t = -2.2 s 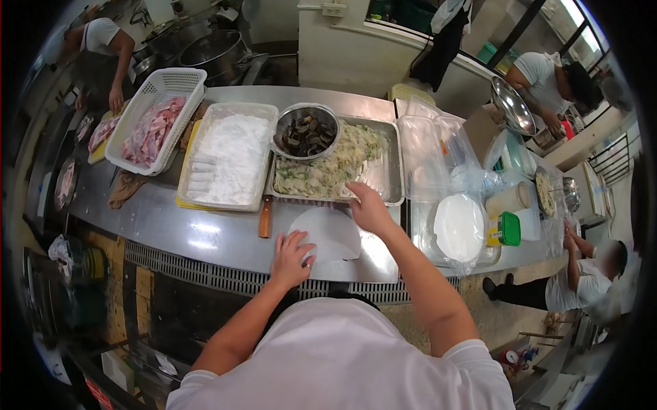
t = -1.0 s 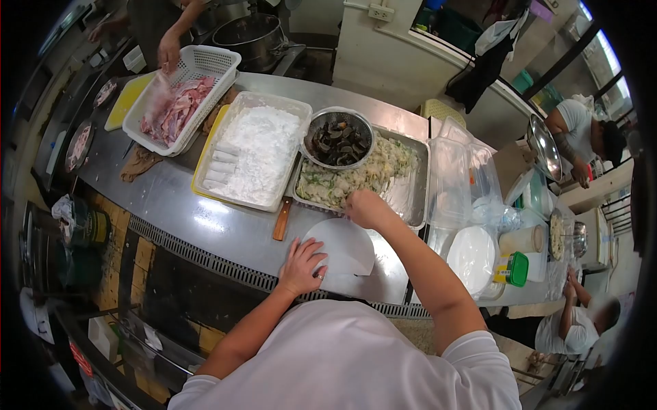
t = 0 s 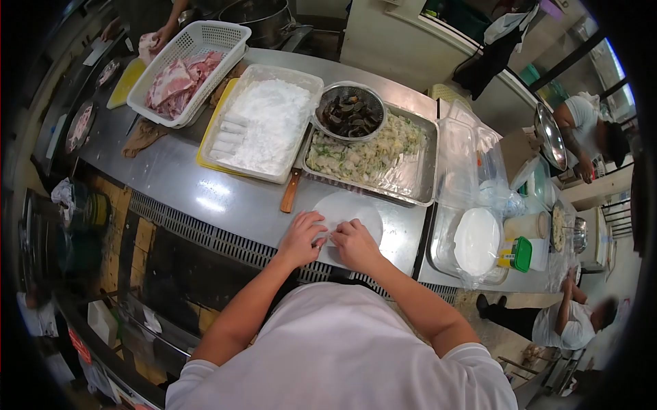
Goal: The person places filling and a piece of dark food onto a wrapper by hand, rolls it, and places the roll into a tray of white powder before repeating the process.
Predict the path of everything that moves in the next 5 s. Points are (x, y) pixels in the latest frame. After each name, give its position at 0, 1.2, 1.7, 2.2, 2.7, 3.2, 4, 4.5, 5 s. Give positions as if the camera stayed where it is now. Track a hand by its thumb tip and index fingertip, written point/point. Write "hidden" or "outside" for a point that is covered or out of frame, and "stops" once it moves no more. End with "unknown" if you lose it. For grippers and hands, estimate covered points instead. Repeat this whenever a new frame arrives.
portion of pale green-flecked filling: (333, 238) (340, 240) (341, 240) stops
small piece of dark food: hidden hidden hidden hidden hidden hidden (353, 165) (343, 238) (347, 238)
right hand: (338, 243)/(334, 239) (349, 241)/(350, 237) (354, 242)/(350, 239) (368, 226)/(369, 222) (364, 118)/(363, 115) (355, 118)/(357, 116) (358, 168)/(355, 165) (350, 240)/(349, 237) (380, 228)/(387, 225)

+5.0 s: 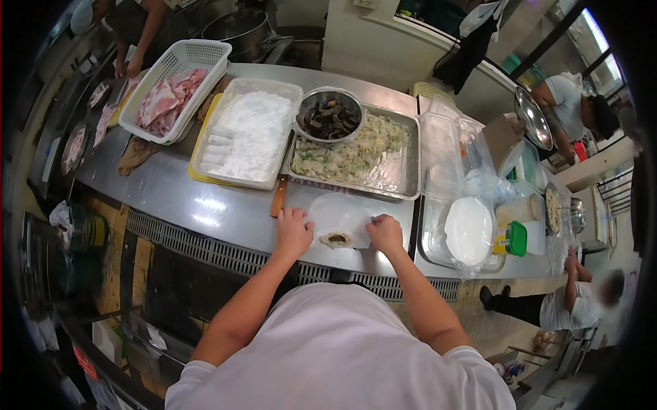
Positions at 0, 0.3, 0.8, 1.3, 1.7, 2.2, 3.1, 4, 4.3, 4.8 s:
thin white round wrapper: (340, 220) (336, 221) (334, 223) (336, 222) (335, 221) (336, 220) (339, 239) stops
left hand: (308, 224)/(304, 216) (305, 223)/(300, 221) (315, 253)/(313, 254) (329, 246)/(328, 241) (326, 252)/(326, 232) (324, 254)/(328, 226) (331, 253)/(333, 249) (334, 237)/(336, 230) (333, 247)/(340, 235) (334, 246)/(339, 234)
right hand: (368, 226)/(376, 222) (362, 227)/(365, 231) (357, 244)/(360, 247) (345, 249)/(348, 246) (338, 248)/(338, 245) (334, 250)/(333, 245) (341, 258)/(343, 250) (345, 247)/(345, 239) (343, 251)/(346, 236) (366, 207)/(373, 187)

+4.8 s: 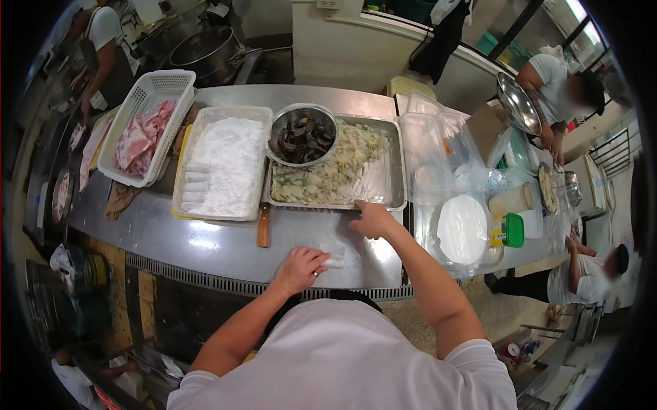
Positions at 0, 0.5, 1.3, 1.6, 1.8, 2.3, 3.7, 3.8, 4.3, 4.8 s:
thin white round wrapper: (331, 262) (330, 262) (332, 263) (332, 262) (332, 262) (327, 256) (209, 153) (199, 150) (197, 157) (200, 158)
left hand: (325, 269)/(329, 256) (325, 269)/(328, 256) (325, 270)/(328, 257) (325, 269)/(328, 258) (325, 270)/(327, 258) (326, 262)/(328, 251) (304, 259)/(295, 243) stops
right hand: (352, 226)/(358, 203) (331, 222)/(327, 203) (349, 244)/(331, 220) (350, 254)/(327, 243) (366, 259)/(345, 246) (335, 264)/(334, 255) (208, 158)/(209, 148) (199, 155)/(198, 145) (197, 158)/(198, 156) (320, 215)/(316, 204)

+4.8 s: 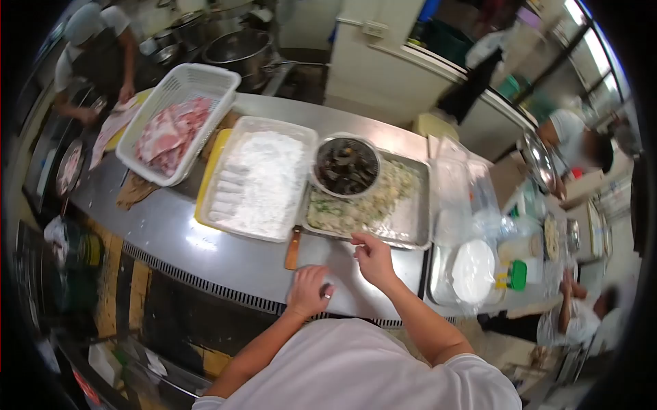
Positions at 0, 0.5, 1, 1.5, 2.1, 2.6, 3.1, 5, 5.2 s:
thin white round wrapper: hidden (481, 272) (483, 274) (466, 284) (362, 283) (361, 277) stops
left hand: (328, 286)/(322, 268) (358, 290)/(361, 273) (372, 297)/(376, 281) (373, 298)/(379, 278) (323, 298)/(333, 290) (336, 293)/(334, 282) (339, 311)/(340, 289) (340, 293)/(340, 281) unknown
right hand: (356, 247)/(352, 235) (450, 294)/(458, 283) (461, 295)/(464, 297) (437, 302)/(442, 297) (371, 306)/(371, 301) (368, 292)/(378, 291) (383, 307)/(390, 291) (371, 225)/(368, 224) (366, 229)/(366, 229)

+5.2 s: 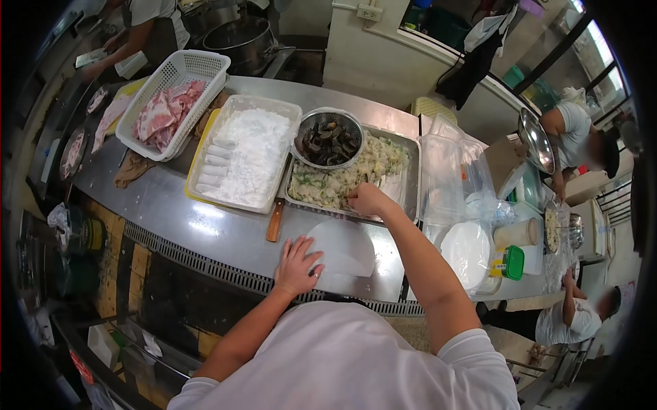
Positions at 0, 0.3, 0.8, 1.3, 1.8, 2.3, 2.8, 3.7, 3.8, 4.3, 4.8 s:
portion of pale green-flecked filling: (352, 199) (348, 204) (352, 218) (331, 264) stops
right hand: (349, 203)/(350, 203) (355, 211)/(351, 203) (357, 211)/(349, 214) (335, 267)/(332, 262) (333, 267)/(331, 265) (341, 268)/(340, 259) (352, 236)/(351, 231) (363, 244)/(362, 239) (371, 239)/(370, 234) (351, 266)/(347, 262) (343, 266)/(340, 262)

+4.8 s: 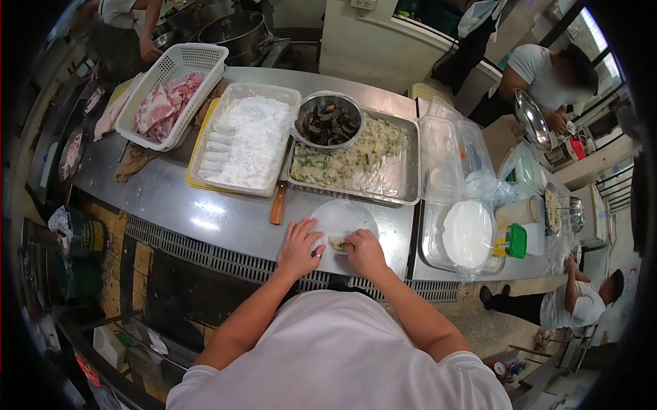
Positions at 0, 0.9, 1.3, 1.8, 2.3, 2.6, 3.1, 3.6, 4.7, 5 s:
small pinch of filling: hidden hidden hidden (359, 188) (345, 243) (348, 245) (349, 245) hidden hidden hidden
right hand: (348, 245)/(344, 242) (368, 221)/(367, 210) (373, 182)/(360, 173) (371, 188)/(357, 188) (349, 245)/(347, 241) (353, 247)/(350, 241) (360, 245)/(356, 241) (380, 213)/(378, 207) (336, 124)/(336, 122) (316, 129)/(312, 127)

